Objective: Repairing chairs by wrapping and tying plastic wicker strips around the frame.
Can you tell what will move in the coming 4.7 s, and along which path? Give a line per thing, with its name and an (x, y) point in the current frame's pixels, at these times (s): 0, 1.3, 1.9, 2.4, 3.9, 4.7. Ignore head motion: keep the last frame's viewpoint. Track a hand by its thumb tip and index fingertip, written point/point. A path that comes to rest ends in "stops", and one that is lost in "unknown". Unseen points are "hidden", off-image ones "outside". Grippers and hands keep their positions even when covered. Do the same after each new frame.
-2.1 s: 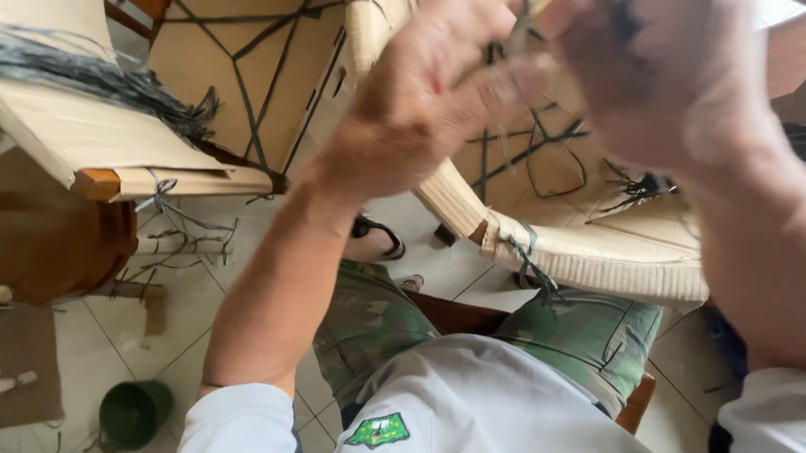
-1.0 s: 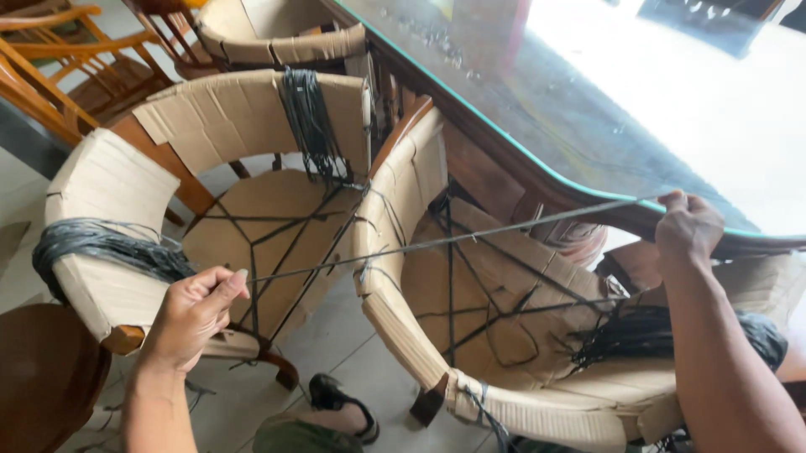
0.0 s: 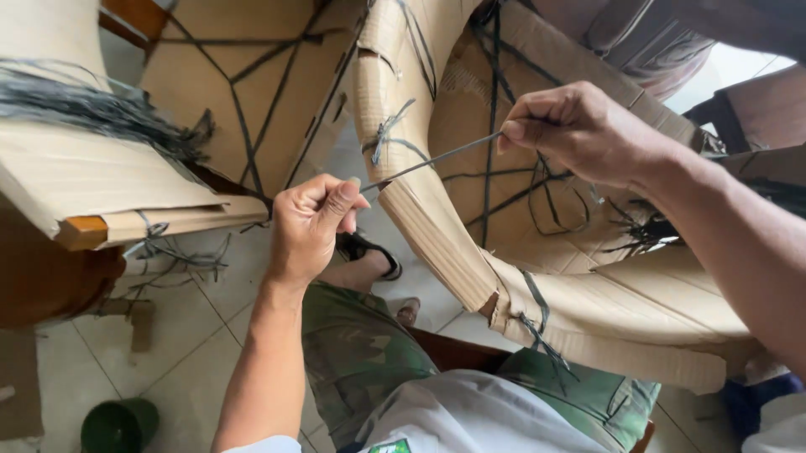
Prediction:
dark gray plastic strip: (435, 160) (394, 214) (406, 178) (404, 174) (395, 169) (391, 178)
left hand: (354, 180)/(361, 208) (385, 215)/(386, 221) (395, 170)/(405, 175) (410, 183)/(411, 197) (392, 167)/(390, 184) (368, 130)/(370, 127)
right hand: (509, 127)/(506, 151) (471, 157)/(480, 170) (429, 155)/(440, 174) (409, 152)/(385, 146) (406, 186)/(384, 146) (399, 189)/(405, 186)

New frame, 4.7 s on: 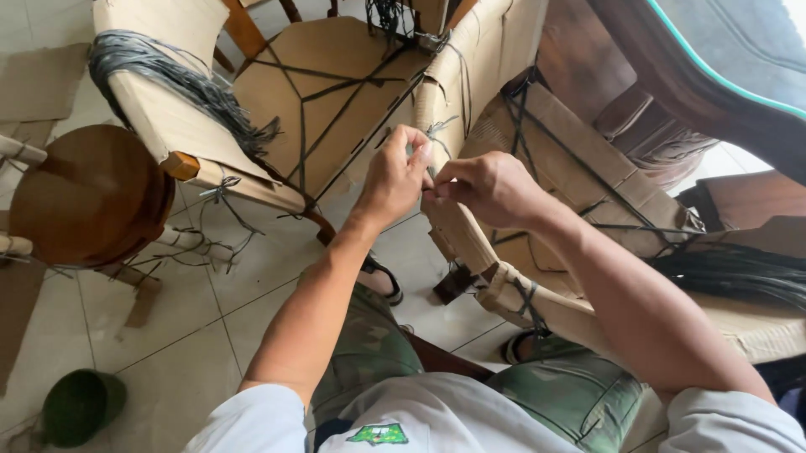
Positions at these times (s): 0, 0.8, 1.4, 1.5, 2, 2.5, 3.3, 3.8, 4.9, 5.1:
dark gray plastic strip: (435, 185) (446, 186) (459, 184) (461, 184) (469, 173) (456, 168) (443, 163) (444, 168) (439, 180) (440, 174)
left hand: (427, 147)/(427, 147) (423, 181)/(424, 188) (426, 174)/(434, 189) (432, 162)/(439, 178) (460, 182)/(460, 178) (457, 169)/(454, 172) (439, 167)/(432, 148) (439, 184)/(416, 144) (433, 182)/(435, 174) (433, 178)/(433, 181)
right hand: (441, 191)/(445, 191) (458, 175)/(459, 169) (489, 171)/(488, 176) (495, 166)/(495, 172) (476, 143)/(470, 146) (472, 174)/(467, 183) (452, 176)/(453, 170) (446, 174)/(451, 174) (445, 181)/(450, 185) (449, 181)/(452, 189)

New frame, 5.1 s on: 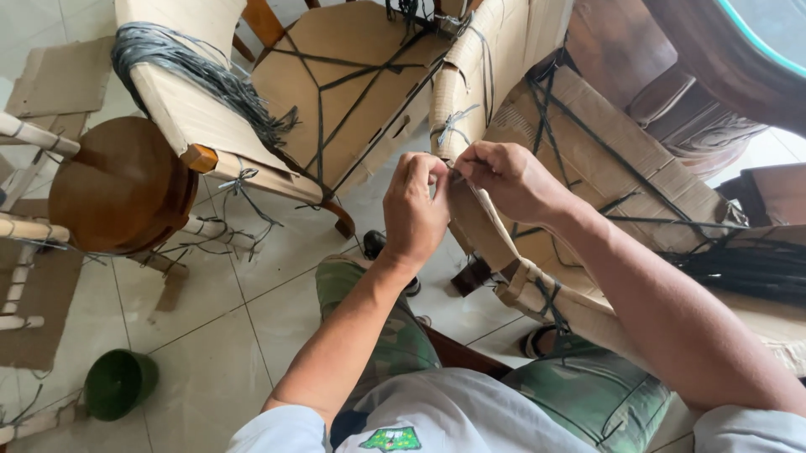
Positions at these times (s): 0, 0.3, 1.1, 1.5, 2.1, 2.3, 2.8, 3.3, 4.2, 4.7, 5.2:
dark gray plastic strip: (452, 169) (456, 177) (465, 177) (472, 180) (486, 179) stops
dark gray plastic strip: hidden hidden hidden hidden hidden hidden hidden outside outside (636, 126) (588, 172)
left hand: (446, 170)/(445, 175) (448, 173)/(451, 173) (452, 178)/(448, 178) (441, 198)/(435, 205) (376, 300)/(364, 280) (373, 299)/(357, 287) (370, 308)/(367, 286) (380, 308)/(373, 286) (652, 243)/(673, 126) (549, 140)/(530, 177) (475, 183)/(473, 184)
right hand: (462, 173)/(466, 182) (462, 173)/(463, 182) (468, 166)/(471, 165) (488, 157)/(492, 162) (529, 262)/(526, 234) (703, 330)/(715, 307) outside outside outside outside (725, 131)/(736, 150)

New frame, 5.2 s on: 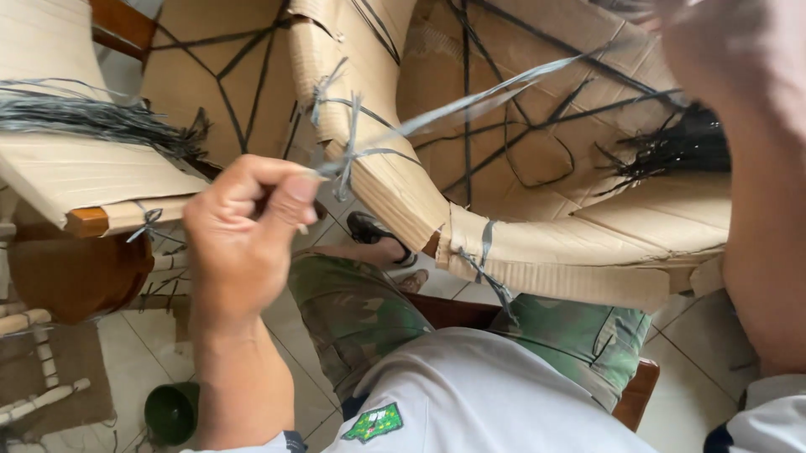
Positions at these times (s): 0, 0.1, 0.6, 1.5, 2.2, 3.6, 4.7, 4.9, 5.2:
dark gray plastic strip: (460, 107) (467, 135) (451, 157) (459, 207) (411, 216) (395, 199) (384, 215) (388, 218) (398, 225)
left hand: (318, 183)/(318, 184) (385, 179)/(381, 176) (423, 158)/(412, 179) (438, 193)/(411, 167) (372, 247)/(379, 250) (382, 190)/(391, 201) (375, 190)/(387, 201) (377, 186)/(386, 191) (367, 209)/(367, 205)
right hand: outside/(641, 0) (548, 78)/(546, 17) (495, 149)/(495, 156) (480, 171)/(481, 173) (485, 146)/(499, 155) (411, 192)/(417, 187) (395, 222)/(398, 214) (401, 221)/(410, 219) (411, 218)/(422, 222)

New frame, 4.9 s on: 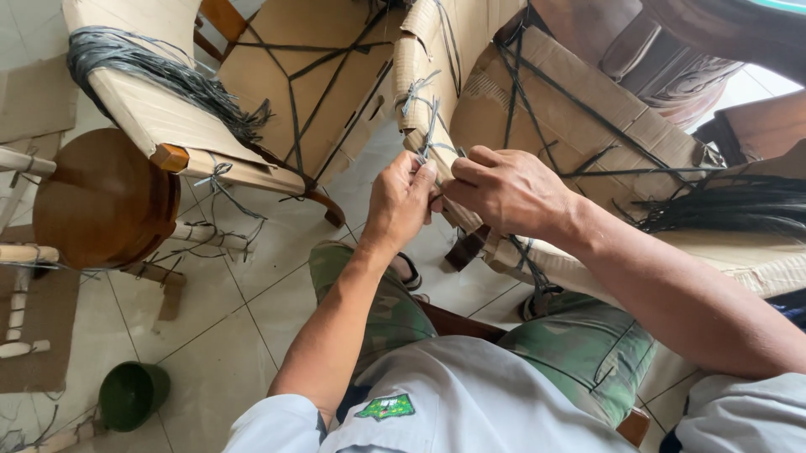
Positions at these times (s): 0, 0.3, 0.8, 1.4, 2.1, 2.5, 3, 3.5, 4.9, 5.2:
dark gray plastic strip: (435, 191) (446, 197) (451, 198) (445, 196) (461, 188) (464, 177) (457, 163) (447, 180) (433, 184) (444, 178)
left hand: (430, 163)/(434, 173) (424, 172)/(422, 171) (444, 200)/(437, 205) (434, 211)/(424, 216) (422, 190)/(428, 203) (450, 159)/(454, 168) (466, 178)/(464, 174) (451, 170)/(450, 165) (420, 163)/(398, 148) (414, 184)/(402, 178)
right hand: (452, 190)/(458, 192) (458, 193)/(465, 200) (459, 190)/(458, 190) (460, 185)/(460, 185) (480, 168)/(486, 171) (479, 169)/(484, 175) (473, 161)/(449, 154) (462, 164)/(452, 169) (444, 187)/(441, 178) (461, 160)/(460, 161)

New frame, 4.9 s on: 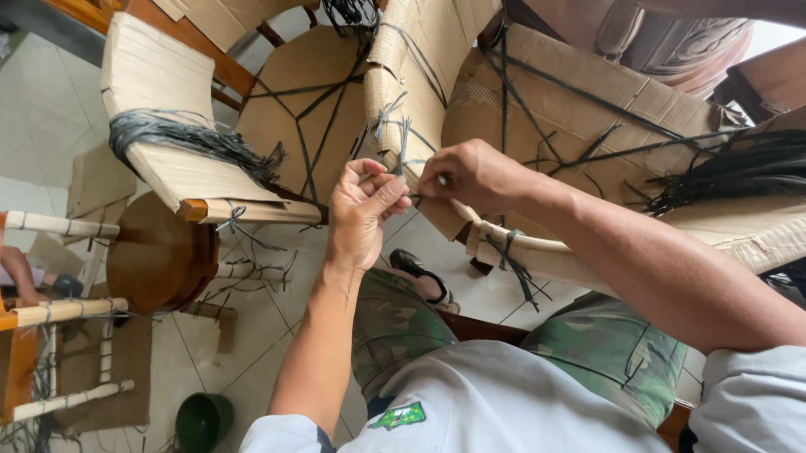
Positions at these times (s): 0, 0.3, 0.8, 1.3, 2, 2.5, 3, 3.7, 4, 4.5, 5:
dark gray plastic strip: (417, 196) (427, 188) (427, 195) (440, 179) (446, 176) (442, 178) (439, 177) (432, 176) (426, 173) (434, 185) (427, 185)
left hand: (399, 179)/(378, 169) (399, 199)/(388, 195) (421, 215)/(421, 224) (428, 189)/(426, 206) (432, 187)/(439, 197) (445, 192)/(442, 178) (439, 179)/(440, 176) (434, 171)/(434, 171) (429, 176)/(421, 169) (432, 196)/(410, 155) (425, 183)/(422, 172)
right hand: (428, 197)/(425, 189) (440, 169)/(441, 169) (433, 169)/(436, 165) (459, 151)/(463, 163) (467, 156)/(471, 171) (447, 163)/(460, 182) (448, 175)/(439, 172) (445, 185)/(448, 179) (436, 188)/(434, 172) (437, 182)/(439, 172) (436, 181)/(440, 181)

